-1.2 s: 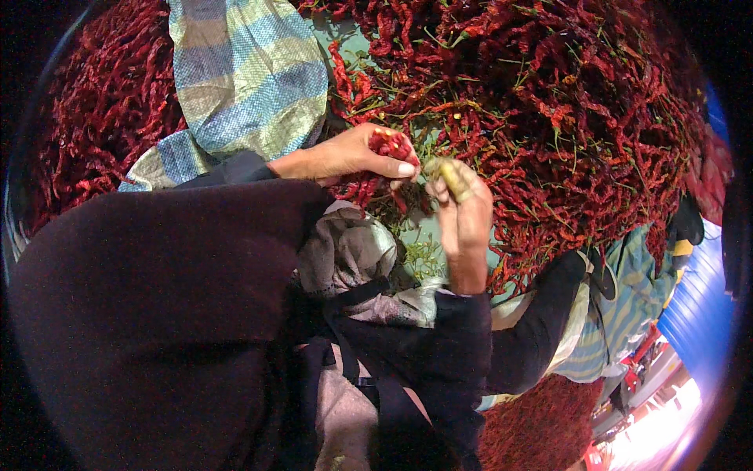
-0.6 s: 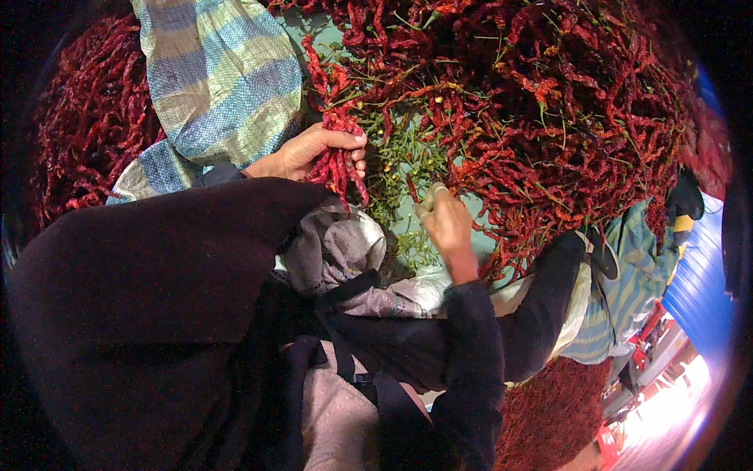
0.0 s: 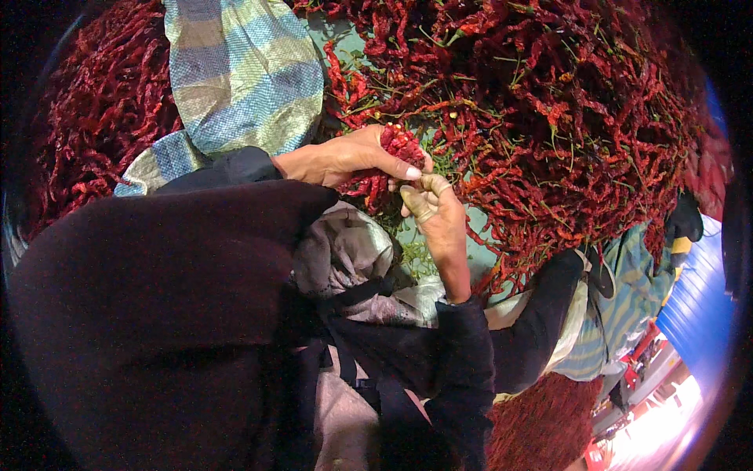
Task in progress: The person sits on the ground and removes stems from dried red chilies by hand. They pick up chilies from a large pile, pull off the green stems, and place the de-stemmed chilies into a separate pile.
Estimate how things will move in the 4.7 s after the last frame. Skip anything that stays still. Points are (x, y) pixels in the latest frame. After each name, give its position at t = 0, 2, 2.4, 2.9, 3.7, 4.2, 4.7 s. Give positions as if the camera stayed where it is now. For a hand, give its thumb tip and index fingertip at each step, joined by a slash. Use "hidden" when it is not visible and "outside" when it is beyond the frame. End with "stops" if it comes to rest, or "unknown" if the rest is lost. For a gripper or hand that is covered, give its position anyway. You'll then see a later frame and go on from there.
bunch of dried red chilies: (386, 162) (368, 166) (387, 168) (380, 165) (375, 153) (350, 165) (392, 157)
short orange-red chili: hidden (449, 206) (423, 194) (399, 192) hidden hidden hidden
left hand: (419, 176)/(424, 168) (401, 169)/(399, 169) (419, 177)/(420, 173) (416, 174)/(417, 166) (405, 152)/(403, 146) (381, 163)/(378, 161) (425, 156)/(432, 158)
right hand: (405, 191)/(411, 184) (475, 191)/(466, 190) (453, 176)/(444, 170) (409, 183)/(416, 172) (474, 230)/(470, 219) (448, 204)/(454, 195) (436, 195)/(433, 187)

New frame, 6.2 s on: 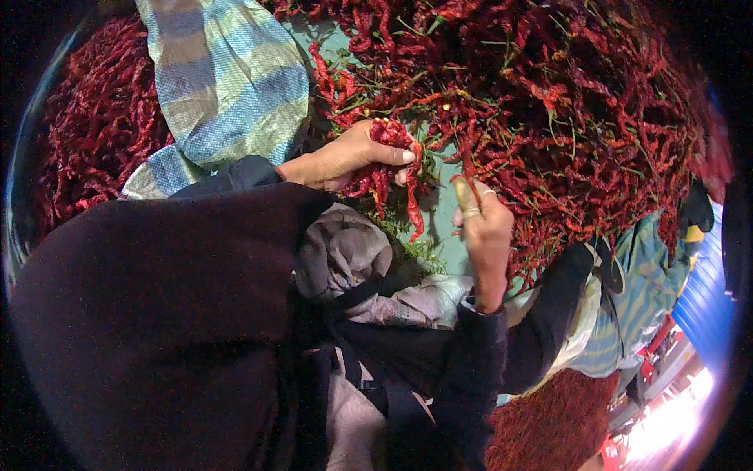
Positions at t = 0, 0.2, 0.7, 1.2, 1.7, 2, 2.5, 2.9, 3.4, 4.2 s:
bunch of dried red chilies: (384, 160) (370, 183) (330, 162) (357, 159) (356, 163) (351, 164) (343, 160) (302, 135) (248, 33) hidden
wrinkled red chili: (469, 171) (405, 202) hidden hidden hidden hidden hidden hidden hidden hidden
curved orange-red chili: hidden hidden (432, 180) (455, 232) (466, 241) (477, 255) (545, 371) hidden hidden hidden
left hand: (416, 163)/(417, 162) (399, 188)/(404, 185) (358, 152)/(358, 153) (396, 165)/(394, 163) (392, 161)/(395, 158) (387, 167)/(390, 163) (366, 158)/(368, 157) (321, 123)/(324, 122) (263, 23)/(268, 19) (85, 169)/(96, 143)
right hand: (451, 185)/(452, 186) (396, 207)/(409, 203) (420, 188)/(434, 176) (446, 192)/(443, 178) (466, 202)/(445, 191) (478, 231)/(468, 217) (561, 354)/(565, 348) (543, 336)/(543, 334) (569, 360)/(580, 352) (641, 313)/(648, 295)

